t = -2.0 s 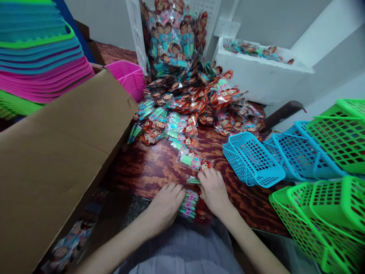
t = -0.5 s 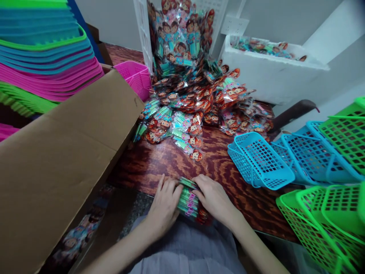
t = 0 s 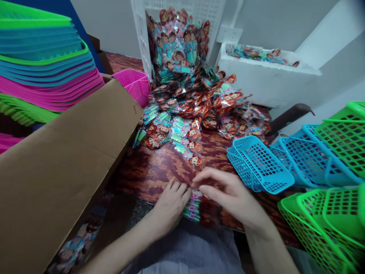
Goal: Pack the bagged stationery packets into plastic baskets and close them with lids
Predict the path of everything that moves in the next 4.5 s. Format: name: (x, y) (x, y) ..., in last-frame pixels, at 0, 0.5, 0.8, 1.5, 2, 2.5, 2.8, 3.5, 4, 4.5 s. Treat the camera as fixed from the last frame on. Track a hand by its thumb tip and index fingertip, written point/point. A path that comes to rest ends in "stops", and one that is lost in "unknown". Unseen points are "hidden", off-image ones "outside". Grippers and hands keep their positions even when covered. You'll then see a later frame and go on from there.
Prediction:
bagged stationery packet: hidden hidden hidden hidden hidden hidden hidden (183, 131) (196, 159) (205, 161)
left hand: (181, 206)/(193, 191) (180, 209)/(192, 191) (180, 210)/(192, 191) stops
right hand: (205, 194)/(197, 196) (180, 161)/(171, 165) (185, 152)/(181, 143) (192, 148)/(189, 144) (185, 139)/(178, 132) (190, 142)/(187, 138) (189, 143)/(187, 139) (186, 143)/(184, 141) (190, 151)/(188, 135) (203, 152)/(200, 147)

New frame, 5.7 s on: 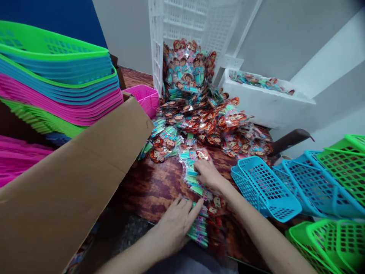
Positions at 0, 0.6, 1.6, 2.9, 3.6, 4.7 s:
right hand: (199, 176)/(195, 172) (194, 161)/(189, 155) (205, 210)/(198, 197) (197, 161)/(190, 160) (205, 198)/(197, 195) (195, 241)/(193, 207)

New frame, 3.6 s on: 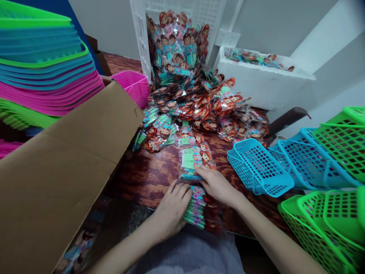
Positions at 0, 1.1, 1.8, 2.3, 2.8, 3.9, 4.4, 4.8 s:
stack of bagged stationery packets: (198, 206) (199, 208) (345, 174) (289, 166) (272, 167) (268, 166) (247, 160) (257, 156)
left hand: (184, 217)/(195, 193) (183, 214)/(198, 189) (234, 153)/(227, 145) (235, 149)/(236, 147) (231, 148)/(232, 152) (229, 149)/(229, 150) (235, 152)/(229, 151) (229, 162)/(224, 157)
right hand: (201, 182)/(193, 180) (193, 221)/(190, 191) (285, 168)/(275, 153) (258, 160)/(255, 160) (243, 163)/(247, 156) (252, 171)/(243, 166) (243, 164)/(240, 163) unknown

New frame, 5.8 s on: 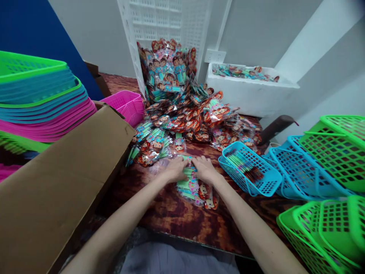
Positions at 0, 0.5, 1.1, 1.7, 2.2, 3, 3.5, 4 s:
small stack of bagged stationery packets: (193, 181) (194, 185) (193, 184) (188, 221) (188, 233) (189, 233) (186, 234) (183, 229)
bagged stationery packet: hidden hidden hidden (190, 190) (190, 190) (190, 205) (186, 212) (184, 217)
left hand: (187, 178)/(187, 167) (187, 190)/(188, 180) (182, 181)/(181, 164) (174, 229)/(172, 205) (177, 229)/(183, 228) (179, 233)/(181, 234) (174, 232)/(180, 228) (174, 229)/(176, 211)
right hand: (193, 173)/(190, 163) (192, 170)/(192, 164) (203, 179)/(198, 175) (200, 221)/(189, 210) (188, 212)/(187, 213) (200, 213)/(194, 210) (201, 218)/(187, 215) (198, 222)/(185, 219)

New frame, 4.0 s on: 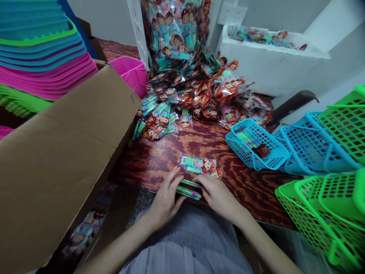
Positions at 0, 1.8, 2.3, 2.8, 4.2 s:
loose heap of bagged stationery packets: (158, 122) (155, 121) (162, 122) (169, 122) (177, 125)
right hand: (205, 188)/(192, 185) (146, 116)/(145, 117) unknown

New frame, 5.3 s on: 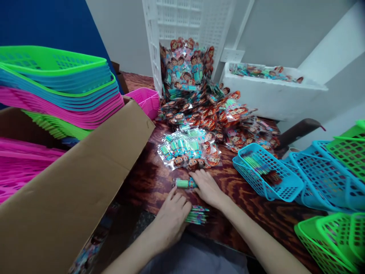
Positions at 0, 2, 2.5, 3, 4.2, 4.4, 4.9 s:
small stack of bagged stationery packets: (197, 215) hidden hidden (201, 207) (201, 219) (200, 223) (199, 228)
handful of bagged stationery packets: (233, 111) (233, 104) (230, 102) (230, 133) (193, 177) stops
bagged stationery packet: hidden hidden hidden hidden (210, 165) (205, 173) (204, 205)
right hand: (196, 188)/(190, 177) (240, 106)/(248, 104) (226, 109)/(227, 111) (231, 144)/(237, 143) (216, 164)/(215, 160) (209, 178)/(204, 169) (214, 214)/(207, 194)

